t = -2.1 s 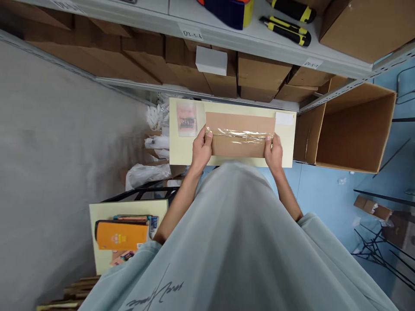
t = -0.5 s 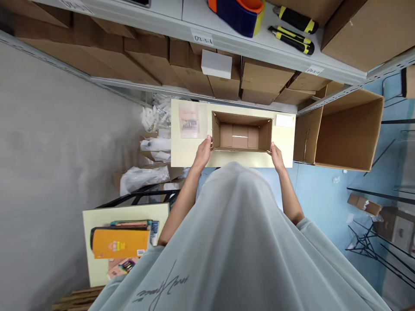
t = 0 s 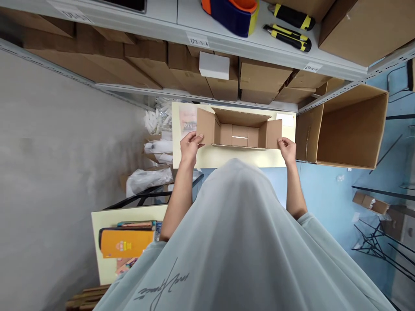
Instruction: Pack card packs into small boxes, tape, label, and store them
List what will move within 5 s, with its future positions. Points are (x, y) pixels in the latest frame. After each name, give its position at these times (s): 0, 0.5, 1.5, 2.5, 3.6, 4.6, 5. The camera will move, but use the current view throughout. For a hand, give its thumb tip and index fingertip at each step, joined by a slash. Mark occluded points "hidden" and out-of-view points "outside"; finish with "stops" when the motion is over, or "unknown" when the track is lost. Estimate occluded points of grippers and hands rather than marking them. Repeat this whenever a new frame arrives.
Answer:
small cardboard box: (240, 131) (241, 130) (241, 132) (226, 129) (250, 129) (243, 127) (242, 126)
card pack in translucent sleeve: (188, 119) (188, 119) (188, 119) (188, 122) (189, 116) (237, 122) (234, 136)
left hand: (204, 136)/(201, 134) (222, 137)/(215, 125) (239, 161)/(240, 158) (186, 130)/(179, 128) (192, 127)/(195, 122) (226, 140)/(220, 117) (227, 142)/(229, 122)
right hand: (276, 138)/(276, 141) (267, 123)/(268, 117) (257, 103)/(253, 105) (192, 142)/(192, 142) (225, 119)/(215, 117) (244, 132)/(240, 132) (245, 140)/(240, 139)

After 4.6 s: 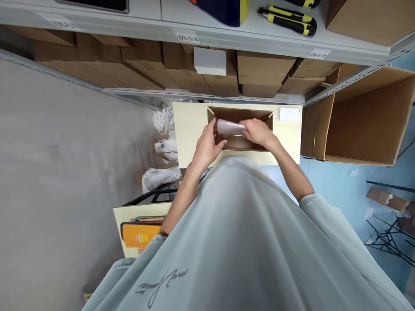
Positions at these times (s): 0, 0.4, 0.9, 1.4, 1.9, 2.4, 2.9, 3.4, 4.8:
small cardboard box: (241, 128) (240, 127) (240, 133) (228, 143) (230, 140) (230, 141) (230, 140) (228, 140) (210, 141)
card pack in translucent sleeve: (230, 128) (230, 140) (208, 139) (208, 139) (208, 139) hidden hidden hidden hidden
orange and blue tape dispenser: (222, 10) (222, 10) (222, 10) (222, 10) (222, 10) (222, 10) (222, 10) (222, 10) (224, 126)
left hand: (225, 141)/(218, 118) (226, 143)/(227, 122) (213, 144)/(209, 134) (221, 158)/(218, 147) (221, 141)/(206, 117) (214, 135)/(212, 132) (211, 131)/(206, 120) (210, 127)/(205, 113) (214, 143)/(217, 138)
right hand: (244, 132)/(240, 132) (246, 139)/(241, 139) (270, 143)/(272, 139) (235, 165)/(242, 149) (243, 137)/(254, 135) (245, 138)/(251, 137) (249, 130)/(251, 138) (248, 124)/(250, 133) (212, 140)/(216, 131)

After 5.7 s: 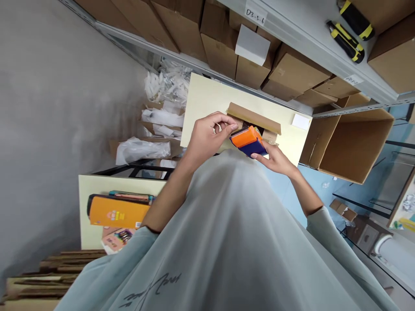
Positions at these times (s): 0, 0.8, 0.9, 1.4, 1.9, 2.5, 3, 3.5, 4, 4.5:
small cardboard box: (253, 124) (253, 124) (253, 124) (253, 124) (253, 124) (255, 131) (259, 133) (258, 132) (255, 132) (253, 132)
orange and blue tape dispenser: (249, 141) (264, 129) (263, 130) (258, 133) (256, 133) (258, 134) (291, 146) (288, 148) (284, 148) (281, 146)
left hand: (237, 126)/(235, 128) (224, 115)/(220, 120) (223, 116)/(219, 120) (223, 116)/(218, 121) (224, 122)/(221, 122) (253, 147)/(241, 113) (251, 144)/(240, 114) (248, 144)/(238, 113) (246, 144)/(236, 113) (244, 144)/(234, 112)
right hand: (249, 155)/(250, 150) (263, 138)/(271, 140) (261, 138)/(269, 141) (257, 141)/(265, 144) (254, 141)/(264, 144) (254, 141)/(260, 138) (293, 135)/(299, 146) (289, 146)/(293, 147) (283, 153)/(287, 156) (283, 154)/(283, 154)

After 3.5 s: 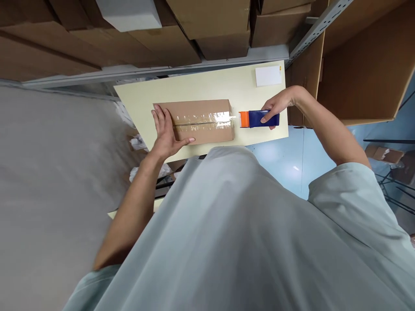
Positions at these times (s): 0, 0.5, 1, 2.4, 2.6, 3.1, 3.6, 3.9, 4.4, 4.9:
small cardboard box: (196, 122) (196, 122) (196, 123) (183, 128) (189, 123) (193, 120) (200, 118) (200, 117) (202, 118) (183, 91)
orange and blue tape dispenser: (259, 119) (252, 123) (246, 123) outside outside stops
left hand: (199, 140)/(172, 106) (199, 139)/(171, 107) (199, 140)/(168, 107) (155, 71)/(120, 14) (156, 115)/(137, 96) (177, 124)/(167, 118) (185, 118)/(176, 122) (172, 116)/(171, 115) (176, 122)/(173, 113) (153, 121)/(149, 104)
right hand: (255, 118)/(266, 115) (251, 131)/(260, 132) (251, 132)/(254, 131) outside (173, 38)/outside (215, 126)/(228, 106) (221, 109)/(237, 102) (228, 108)/(239, 100) (224, 114)/(239, 104) (219, 114)/(230, 106)

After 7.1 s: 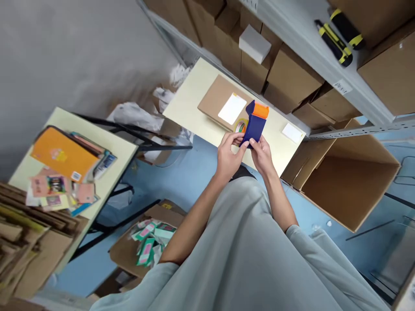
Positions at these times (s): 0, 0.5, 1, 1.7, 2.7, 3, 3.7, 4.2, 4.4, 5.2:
small cardboard box: (224, 105) (224, 105) (224, 105) (224, 105) (224, 105) (224, 105) (225, 102) (210, 89) (210, 90) (215, 96)
orange and blue tape dispenser: (254, 123) (247, 174) (262, 189) (256, 196) (270, 165) (267, 147) (266, 153) (241, 146) (242, 146) (256, 116)
left hand: (247, 140)/(245, 135) (238, 179)/(232, 165) (250, 200)/(249, 193) (240, 207)/(243, 204) (225, 153)/(224, 156) (227, 134)/(227, 139) (232, 125)/(232, 125) (218, 110)/(213, 113) (217, 110)/(212, 113) (216, 118)/(212, 119)
right hand: (251, 136)/(245, 129) (247, 186)/(244, 175) (260, 194)/(257, 184) (258, 201)/(254, 191) (270, 172)/(275, 170) (266, 154)/(270, 150) (264, 160)/(267, 158) (246, 152)/(243, 151) (247, 154)/(244, 153) (260, 124)/(258, 122)

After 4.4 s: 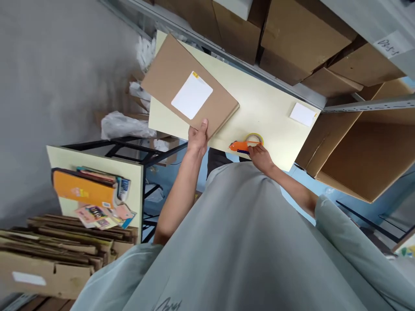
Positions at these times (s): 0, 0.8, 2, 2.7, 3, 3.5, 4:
small cardboard box: (189, 92) (200, 96) (213, 117) (212, 121) (197, 125) (205, 120) (208, 121)
orange and blue tape dispenser: (246, 145) (257, 103) (254, 149) (257, 129) (236, 145) (232, 151) (259, 123)
left hand: (207, 114)/(202, 116) (209, 122)/(206, 123) (187, 111)/(183, 96) (189, 110)/(188, 93) (214, 112)/(213, 99) (237, 133)/(237, 126) (238, 134)/(237, 128)
right hand: (254, 153)/(251, 150) (263, 112)/(261, 109) (261, 153)/(256, 150) (262, 135)/(259, 132) (243, 149)/(236, 142) (241, 156)/(235, 150) (263, 131)/(261, 127)

